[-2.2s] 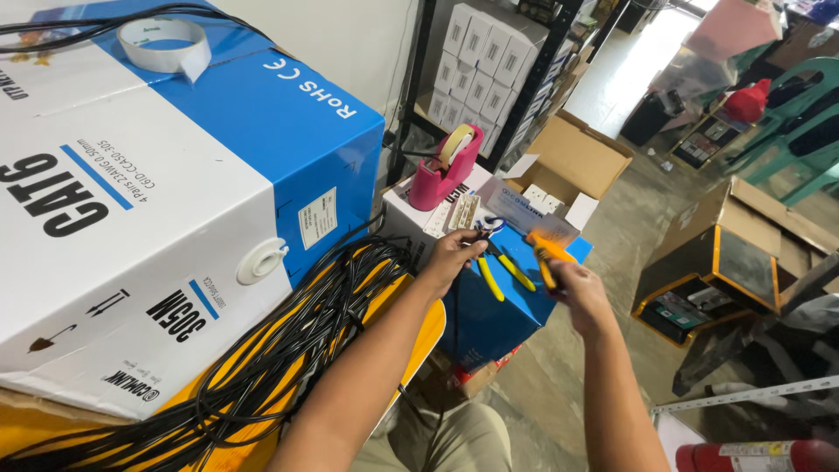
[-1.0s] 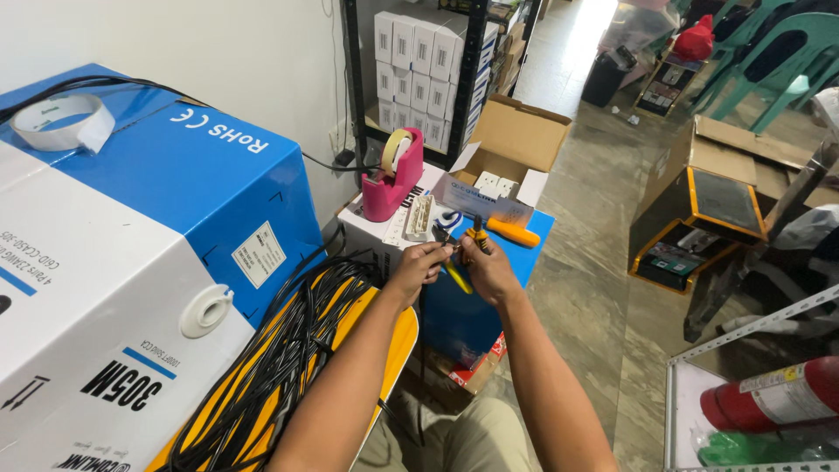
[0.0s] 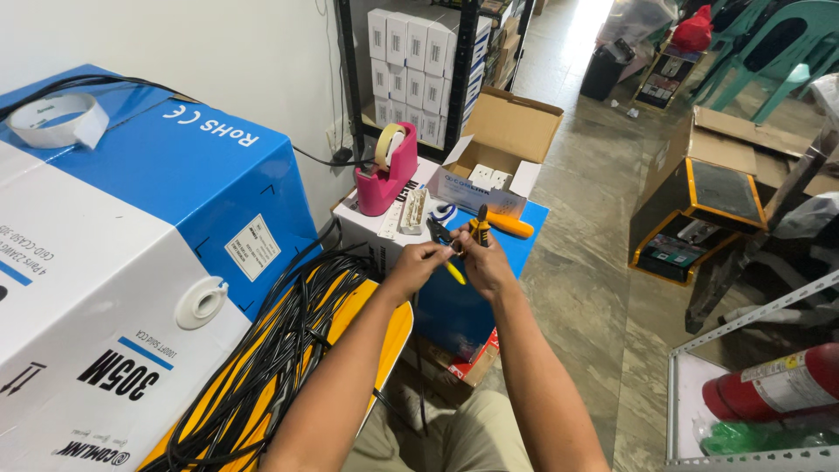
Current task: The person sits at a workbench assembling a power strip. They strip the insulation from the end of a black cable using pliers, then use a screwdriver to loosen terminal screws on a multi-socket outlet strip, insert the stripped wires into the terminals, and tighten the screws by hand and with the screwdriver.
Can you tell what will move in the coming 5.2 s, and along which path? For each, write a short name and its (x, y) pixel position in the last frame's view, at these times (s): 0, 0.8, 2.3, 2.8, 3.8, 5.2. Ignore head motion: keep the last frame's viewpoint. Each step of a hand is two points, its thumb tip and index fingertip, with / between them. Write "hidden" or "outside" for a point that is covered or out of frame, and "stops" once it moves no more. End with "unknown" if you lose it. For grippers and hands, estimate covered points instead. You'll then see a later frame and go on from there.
orange and black pliers: (480, 228) (497, 231) (493, 234) (488, 237) (495, 233) (497, 233)
black cable: (446, 246) (464, 252) (453, 243) (451, 247) (455, 243) (460, 254)
left hand: (449, 249)/(451, 253) (469, 257)/(466, 250) (461, 244)/(461, 248) (451, 244)/(453, 252) (461, 246)/(460, 254) (469, 255)/(465, 252)

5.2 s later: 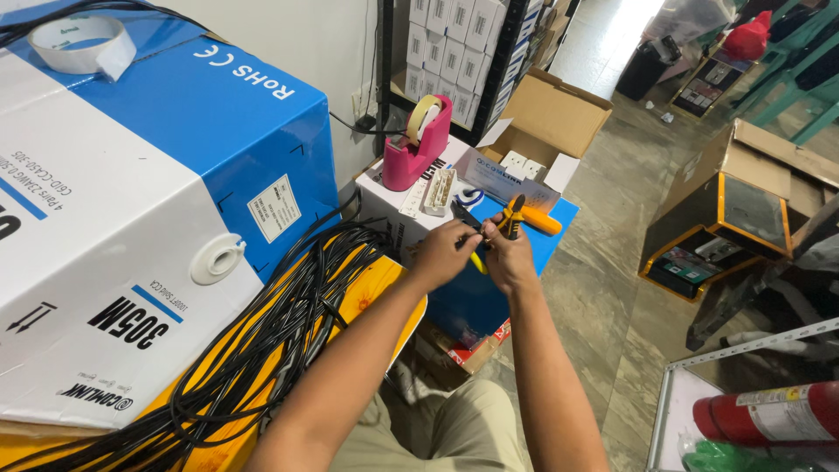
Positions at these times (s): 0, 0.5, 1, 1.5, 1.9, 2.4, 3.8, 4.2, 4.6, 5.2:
orange and black pliers: (510, 220) (509, 221) (511, 220) (511, 221) (511, 220) (496, 251) (520, 245) (492, 259) stops
black cable: (469, 236) (460, 224) (465, 229) (466, 233) (473, 229) (456, 220) (464, 228) (459, 221) (463, 229) (464, 232)
left hand: (478, 238)/(475, 235) (462, 224)/(462, 229) (474, 233)/(469, 226) (477, 233)/(480, 242) (472, 235)/(475, 227) (471, 223)/(477, 214) (480, 234)/(482, 224) (471, 228)/(476, 223) (476, 236)/(481, 232) (476, 239)/(479, 236)
right hand: (489, 224)/(495, 219) (485, 226)/(491, 216) (488, 224)/(494, 220) (487, 225)/(494, 222) (486, 223)/(495, 223) (496, 239)/(486, 248) (514, 248)/(509, 241) (482, 261)/(476, 259) (481, 263)/(479, 266) (481, 263)/(482, 271)

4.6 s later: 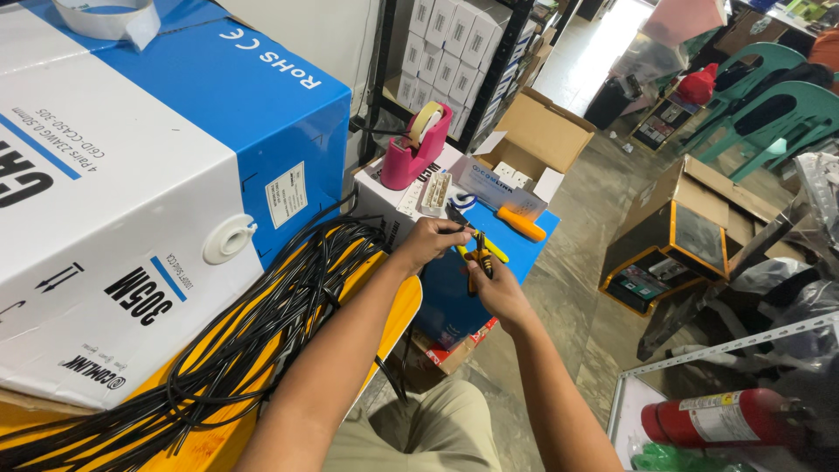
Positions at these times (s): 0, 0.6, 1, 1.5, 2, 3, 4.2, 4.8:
orange and black pliers: (481, 260) (481, 261) (484, 261) (483, 264) (483, 263) (482, 265) (505, 257) (523, 250)
black cable: (455, 231) (455, 234) (455, 235) (456, 237) (456, 238) (456, 240) (461, 250) (464, 248)
left hand: (467, 238)/(470, 234) (467, 240)/(469, 239) (465, 242)/(470, 239) (466, 244)/(473, 242) (466, 244)/(473, 244) (466, 246)/(471, 246) (470, 245)/(477, 254) (474, 249)/(482, 254)
right hand: (469, 264)/(467, 267) (470, 263)/(470, 272) (470, 258)/(472, 278) (471, 257)/(468, 281) (471, 261)/(471, 277) (464, 259)/(479, 271) (489, 252)/(495, 250) (503, 250)/(502, 242)

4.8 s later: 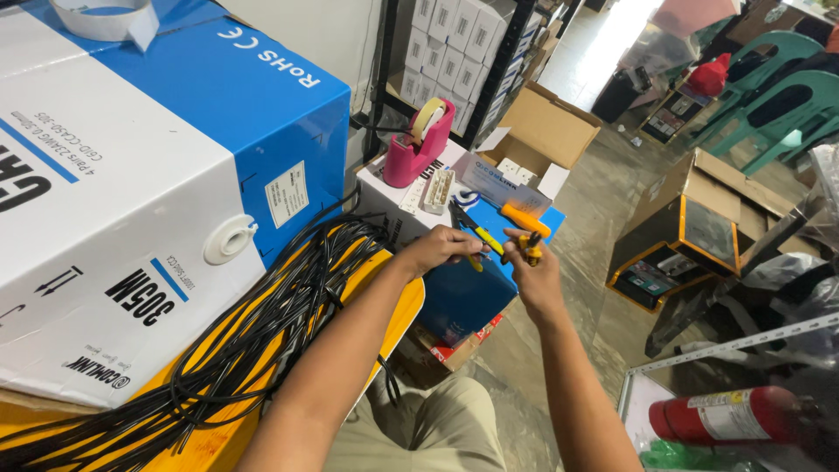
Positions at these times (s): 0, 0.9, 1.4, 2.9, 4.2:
orange and black pliers: (527, 246) (514, 256) (499, 260) (498, 261) (439, 341)
black cable: (468, 245) (466, 235) (467, 239) (470, 246) (401, 205)
left hand: (478, 246)/(486, 251) (476, 245)/(484, 236) (479, 250)/(485, 242) (481, 254)/(486, 248) (413, 194)/(415, 200)
right hand: (507, 247)/(506, 238) (497, 261)/(491, 256) (488, 270)/(486, 261) (482, 265)/(488, 281) (439, 350)/(448, 319)

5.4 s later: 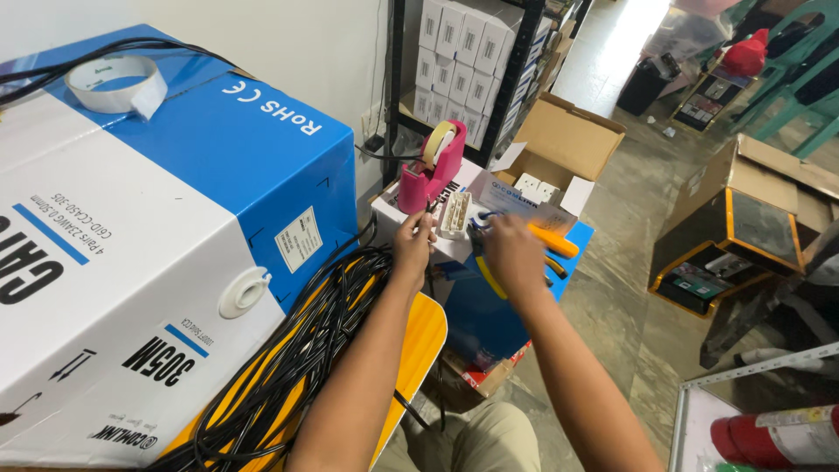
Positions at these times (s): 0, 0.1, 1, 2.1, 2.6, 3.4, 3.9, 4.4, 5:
black cable: (422, 222) (426, 223) (437, 244) (442, 246) (446, 224) (442, 231) (420, 220) stops
white multi-socket outlet strip: (455, 214) (455, 214) (455, 214) (455, 214) (455, 214) (455, 214) (447, 219) (440, 226) (439, 223)
left hand: (429, 218)/(436, 221) (428, 215)/(436, 217) (434, 213)/(446, 211) (440, 219)/(443, 215) (450, 222)/(457, 220) (435, 221)/(441, 226) (423, 217)/(425, 216) (424, 225)/(428, 218) (427, 231)/(430, 227)
right hand: (489, 234)/(494, 223) (466, 242)/(467, 225) (450, 271)/(449, 268) (453, 272)/(451, 287) (464, 255)/(463, 244) (449, 233)/(450, 227) (466, 231)/(444, 204) (452, 237)/(436, 216) (454, 236)/(439, 210)

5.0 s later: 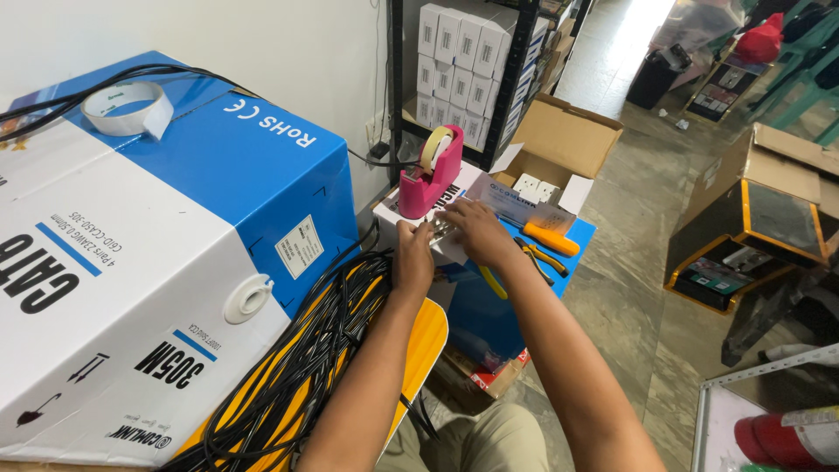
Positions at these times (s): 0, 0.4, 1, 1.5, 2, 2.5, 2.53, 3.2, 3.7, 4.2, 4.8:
orange-handled screwdriver: (545, 237) (545, 237) (545, 237) (545, 237) (545, 237) (543, 235) (543, 235) (553, 210) (551, 193) (565, 211) (530, 225)
left hand: (429, 234)/(432, 230) (430, 237)/(434, 232) (434, 229)/(435, 228) (438, 231)/(439, 227) (435, 235)/(437, 228) (429, 236)/(433, 232) (430, 236)/(434, 232) (436, 237)/(438, 233) (443, 242)/(439, 235) (444, 250)/(444, 238) (448, 249)/(439, 236)
right hand: (456, 238)/(440, 213) (536, 220)/(530, 212) (463, 222)/(454, 237) (454, 228)/(455, 238) (459, 227)/(454, 234) (559, 235)/(566, 231) (558, 237)/(565, 233) (569, 217)/(584, 202) (584, 186)/(608, 167) (609, 206)/(633, 190) (560, 221)/(580, 203)

